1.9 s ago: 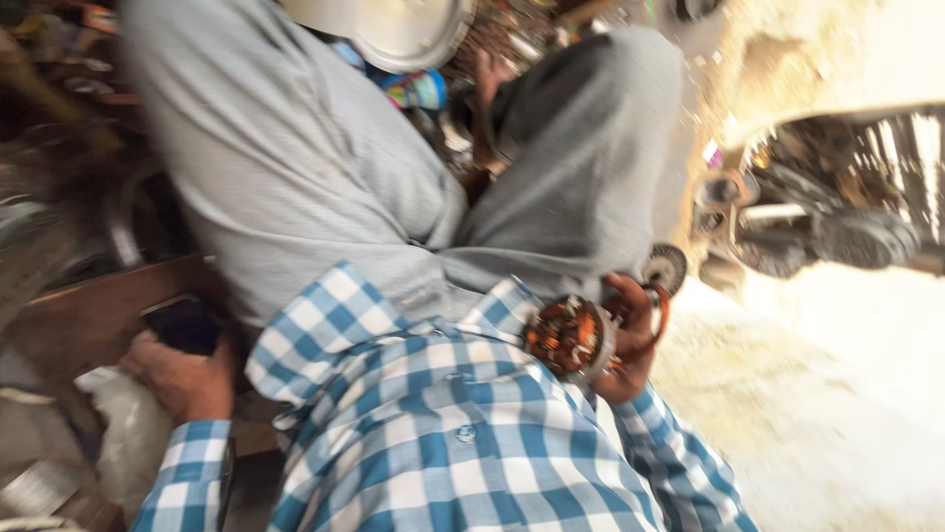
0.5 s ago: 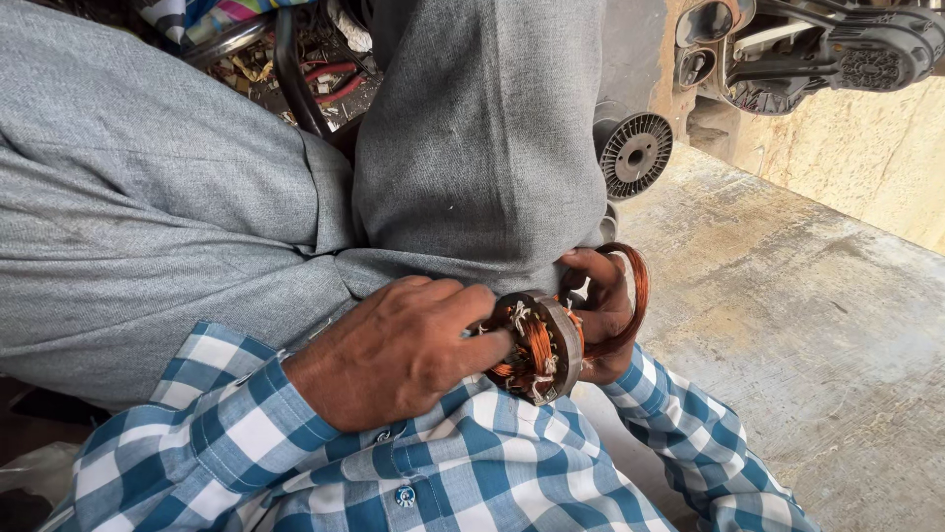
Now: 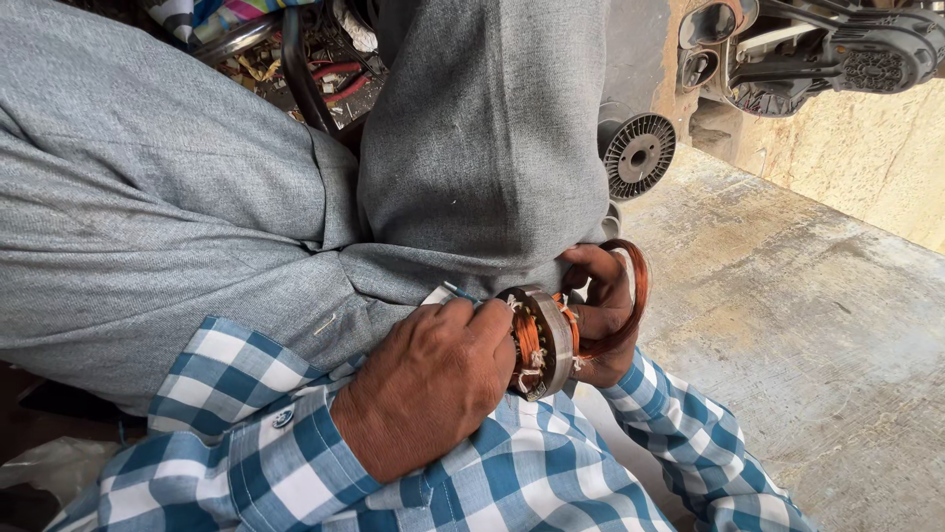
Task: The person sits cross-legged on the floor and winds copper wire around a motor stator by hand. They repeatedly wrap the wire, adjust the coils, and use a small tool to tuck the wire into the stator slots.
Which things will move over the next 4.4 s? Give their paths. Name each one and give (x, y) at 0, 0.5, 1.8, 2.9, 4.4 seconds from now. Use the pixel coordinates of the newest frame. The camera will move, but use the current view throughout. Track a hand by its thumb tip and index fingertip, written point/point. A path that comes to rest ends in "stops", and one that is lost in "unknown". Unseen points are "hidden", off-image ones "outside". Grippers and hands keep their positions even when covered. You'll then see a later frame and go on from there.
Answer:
left hand: (497, 362)/(479, 358) (483, 338)/(474, 339) (469, 320)/(459, 337) (474, 357)/(475, 356) (480, 363)/(465, 346)

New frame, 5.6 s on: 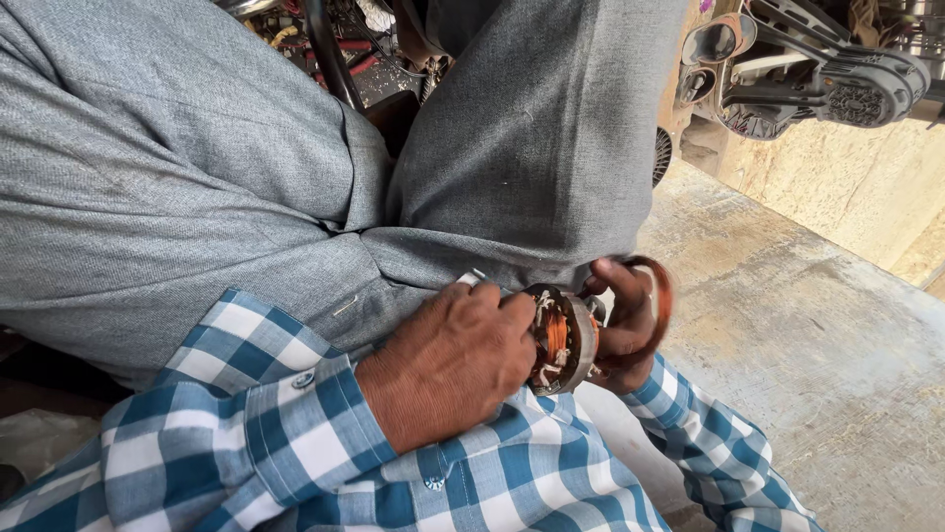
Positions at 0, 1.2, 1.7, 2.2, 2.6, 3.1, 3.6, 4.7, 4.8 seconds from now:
motor stator with copper wire coil: (558, 340) (558, 338) (556, 338) (543, 335) (541, 336) (534, 326) (541, 332) (520, 337) (520, 337)
left hand: (513, 365)/(495, 357) (506, 355)/(485, 359) (510, 363)/(497, 338) (487, 344)/(472, 346) (501, 332)/(485, 336) (494, 329)/(490, 331) (491, 341)/(488, 344) unknown
right hand: (545, 349)/(561, 316) (559, 333)/(571, 315) (559, 328)/(566, 317) (552, 333)/(571, 331) (549, 339)/(560, 324) (553, 341)/(562, 327) (553, 336)/(560, 321) (651, 288)/(657, 271) (703, 291)/(720, 274)

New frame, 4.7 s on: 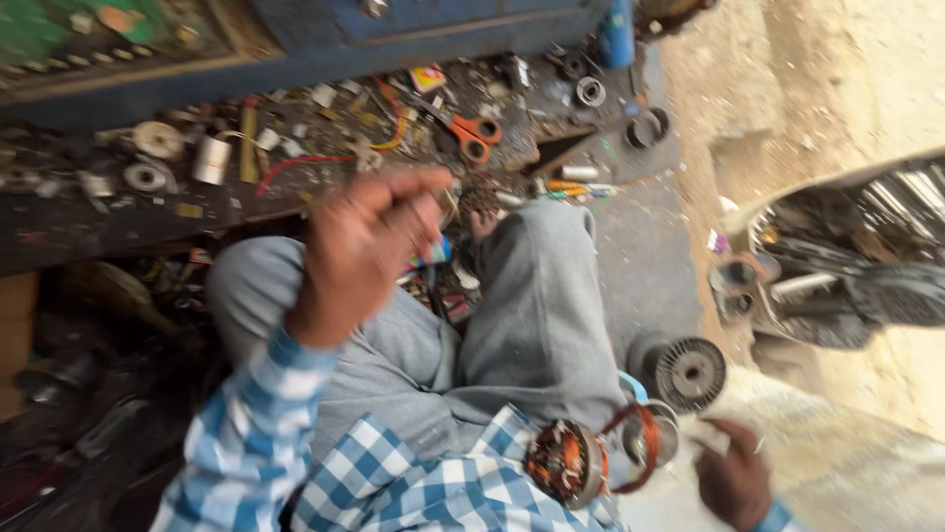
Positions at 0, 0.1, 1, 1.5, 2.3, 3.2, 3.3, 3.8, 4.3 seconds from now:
motor stator with copper wire coil: (567, 463) (567, 463) (567, 463) (567, 463) (567, 463) (588, 476) (593, 476) (588, 460) (560, 456)
small yellowish insulation strip: hidden (519, 292) (598, 369) (612, 373) hidden hidden hidden hidden (525, 414)
left hand: (429, 205)/(440, 190) (509, 287)/(506, 268) (596, 373)/(609, 358) (606, 390)/(613, 361) (578, 427)/(578, 412) (511, 444)/(520, 443) (523, 443)/(509, 453) (544, 454)/(527, 451) (526, 426)/(532, 415)
right hand: (691, 447)/(684, 425) (708, 431)/(705, 409) (603, 378)/(608, 351) (615, 397)/(610, 361) (733, 411)/(736, 394) (601, 501)/(607, 459) (601, 502)/(606, 459) (604, 516)/(603, 464) (597, 502)/(587, 457)

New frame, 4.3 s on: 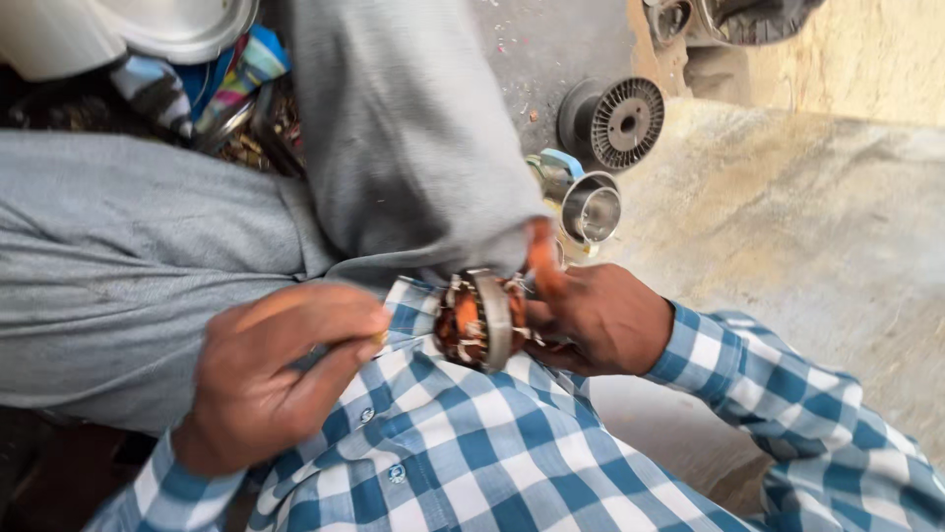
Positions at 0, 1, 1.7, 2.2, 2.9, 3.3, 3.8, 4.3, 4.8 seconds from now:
motor stator with copper wire coil: (480, 319) (544, 306) (472, 323) (461, 322) stops
small yellowish insulation strip: (382, 338) (559, 315) hidden hidden hidden hidden hidden hidden hidden
left hand: (390, 352)/(391, 339) (548, 323)/(539, 309) (480, 400)/(478, 290) (470, 396)/(475, 292) (475, 398)/(475, 289) (474, 396)/(474, 287) stops
right hand: (533, 353)/(509, 312) (579, 339)/(573, 308) (535, 324)/(528, 304) (504, 337)/(504, 308) (509, 348)/(487, 306) (507, 351)/(483, 309) (513, 337)/(494, 304) (505, 334)/(501, 304) (492, 324)/(491, 299)

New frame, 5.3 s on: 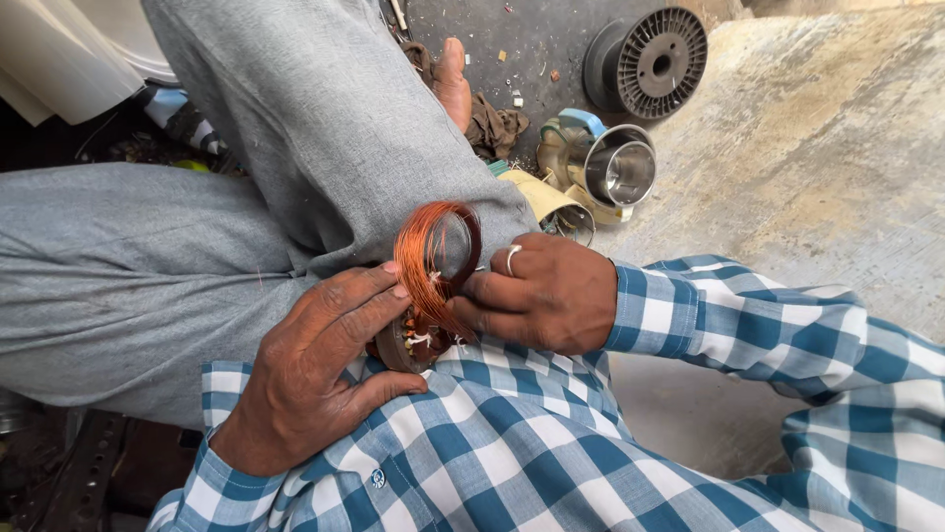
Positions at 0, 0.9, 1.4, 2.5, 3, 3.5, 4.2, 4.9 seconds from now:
motor stator with copper wire coil: (411, 328) (412, 320) (407, 322) (404, 314) (406, 309) (408, 316) (423, 324) (403, 279)
left hand: (425, 398)/(409, 299) (415, 398)/(368, 299) (411, 395)/(404, 332) (373, 376)/(373, 315) (369, 341)/(380, 307) (368, 330)/(393, 307) (397, 312)/(418, 310) (384, 275)/(379, 273)
right hand: (501, 328)/(458, 302) (490, 333)/(460, 309) (488, 330)/(449, 306) (466, 365)/(460, 374) (487, 305)/(454, 302) (474, 330)/(440, 295) (465, 358)/(480, 343) (450, 285)/(446, 272)

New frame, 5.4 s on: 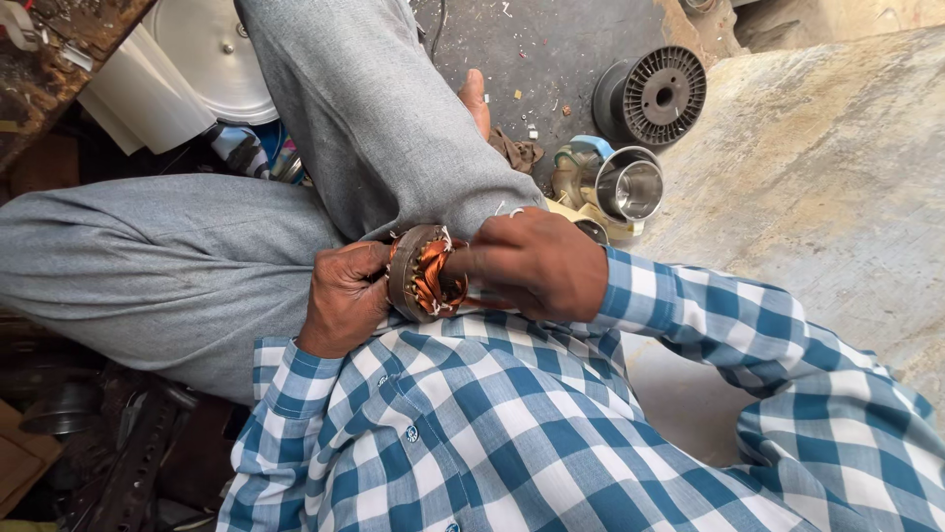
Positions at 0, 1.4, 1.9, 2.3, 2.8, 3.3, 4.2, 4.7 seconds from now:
motor stator with copper wire coil: (425, 273) (430, 285) (420, 270) (427, 280) (427, 279) (435, 282) (480, 278) (484, 277)
left hand: (414, 271)/(417, 257) (407, 263)/(417, 253) (411, 261)/(418, 259) (408, 266)/(415, 258) (406, 268)/(410, 251) (420, 274)/(417, 266) (409, 320)/(415, 293) (322, 298)/(304, 269)
right hand: (479, 301)/(452, 270) (480, 327)/(453, 311) (476, 282)/(463, 228) (491, 277)/(500, 275) (496, 272)/(493, 269) (490, 290)/(494, 272) (516, 301)/(495, 261) (516, 295)/(497, 256)

